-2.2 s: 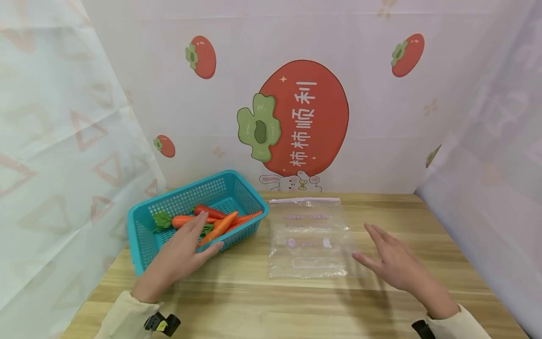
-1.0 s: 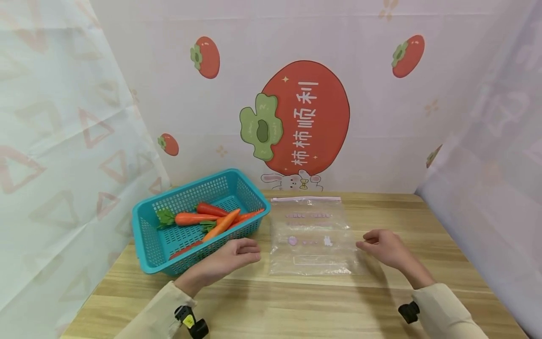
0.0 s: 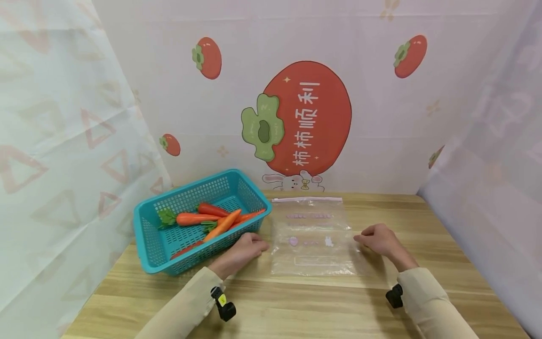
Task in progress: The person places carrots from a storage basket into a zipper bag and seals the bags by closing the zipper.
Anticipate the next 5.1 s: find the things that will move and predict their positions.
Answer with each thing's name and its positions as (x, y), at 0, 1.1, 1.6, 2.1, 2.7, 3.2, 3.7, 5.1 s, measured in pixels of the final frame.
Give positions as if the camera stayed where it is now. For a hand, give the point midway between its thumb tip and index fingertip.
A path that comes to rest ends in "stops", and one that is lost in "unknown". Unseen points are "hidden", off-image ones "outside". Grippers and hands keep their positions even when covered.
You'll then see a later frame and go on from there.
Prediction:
clear zipper bag with pink seal: (311, 235) (313, 241) (314, 242) (316, 242) (321, 238) (322, 229) (319, 216) (325, 240)
left hand: (267, 246) (274, 243) (274, 238) (275, 239) (278, 237) (277, 232) (272, 224) (275, 238)
right hand: (360, 238) (357, 248) (357, 251) (360, 249) (367, 242) (370, 234) (368, 231) (359, 213)

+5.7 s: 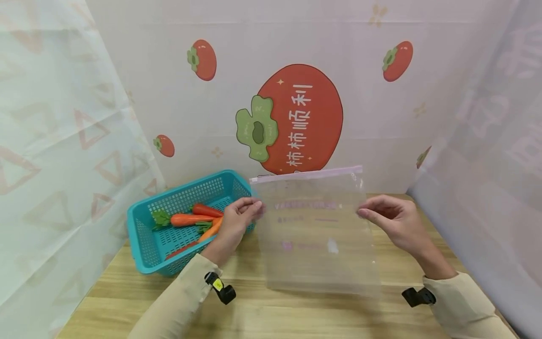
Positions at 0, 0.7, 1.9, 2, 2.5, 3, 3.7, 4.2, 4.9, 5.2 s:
clear zipper bag with pink seal: (313, 232) (313, 226) (305, 234) (303, 238) (302, 247) (318, 255) (328, 261) (323, 257) (314, 244) (306, 231)
left hand: (260, 204) (263, 200) (263, 204) (265, 205) (270, 211) (273, 222) (288, 227) (288, 234) (279, 227) (268, 226)
right hand: (363, 214) (364, 189) (337, 187) (330, 192) (320, 207) (327, 214) (315, 224) (306, 227) (322, 227) (335, 222)

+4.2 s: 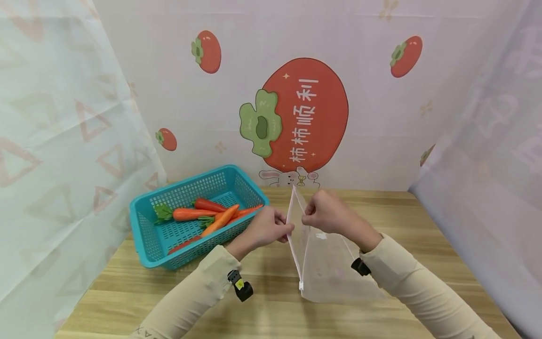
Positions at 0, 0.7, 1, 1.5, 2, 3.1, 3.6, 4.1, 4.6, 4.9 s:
clear zipper bag with pink seal: (328, 254) (319, 241) (311, 228) (309, 230) (311, 226) (315, 232) stops
orange carrot with small green top: (221, 220) (221, 220) (221, 220) (221, 220) (221, 220) (221, 220) (221, 220) (221, 220) (234, 215) (233, 215)
left hand: (292, 231) (283, 224) (272, 223) (265, 231) (271, 225) (247, 210) (231, 209) stops
right hand: (310, 225) (327, 225) (340, 220) (350, 216) (333, 210) (319, 213) stops

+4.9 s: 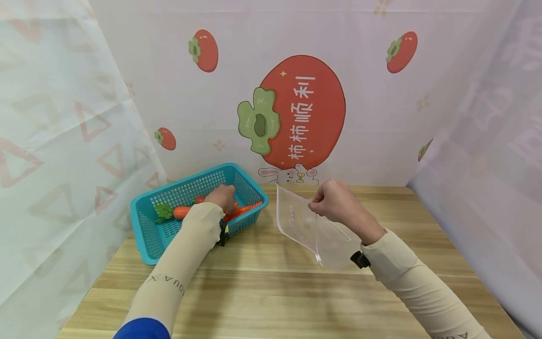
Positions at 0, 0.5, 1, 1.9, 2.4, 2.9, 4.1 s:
orange carrot with small green top: (231, 210) (223, 211) (208, 212) (215, 186) (234, 182) (255, 180) (292, 208)
left hand: (232, 207) (227, 204) (211, 197) (206, 178) (222, 175) (243, 173) (283, 200)

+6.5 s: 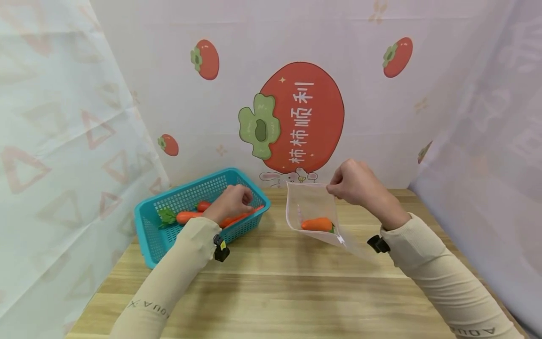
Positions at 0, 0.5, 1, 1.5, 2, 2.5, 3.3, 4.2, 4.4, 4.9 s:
red-orange carrot with broad green leaves: (247, 215) (247, 215) (245, 215) (244, 214) (233, 215) (222, 216) (220, 200) (232, 187) (236, 186) (256, 179)
left hand: (253, 206) (256, 209) (258, 211) (255, 211) (240, 204) (229, 200) (218, 189) (216, 180) (217, 180) (238, 173)

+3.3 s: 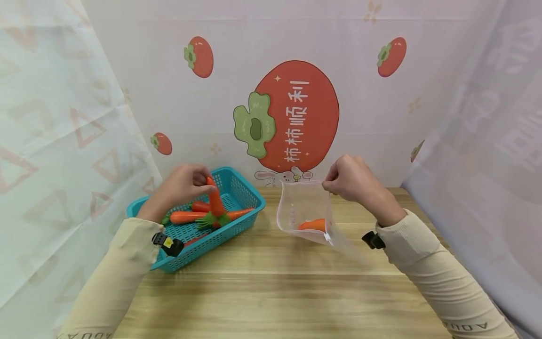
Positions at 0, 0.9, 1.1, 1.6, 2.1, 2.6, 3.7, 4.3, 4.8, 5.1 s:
red-orange carrot with broad green leaves: (215, 200) (227, 186) (231, 186) (252, 179) (276, 186) (291, 196) (307, 221) (309, 236) stops
left hand: (213, 188) (211, 180) (212, 179) (233, 172) (261, 178) (278, 187) (303, 216) (283, 201) (251, 194) (243, 201)

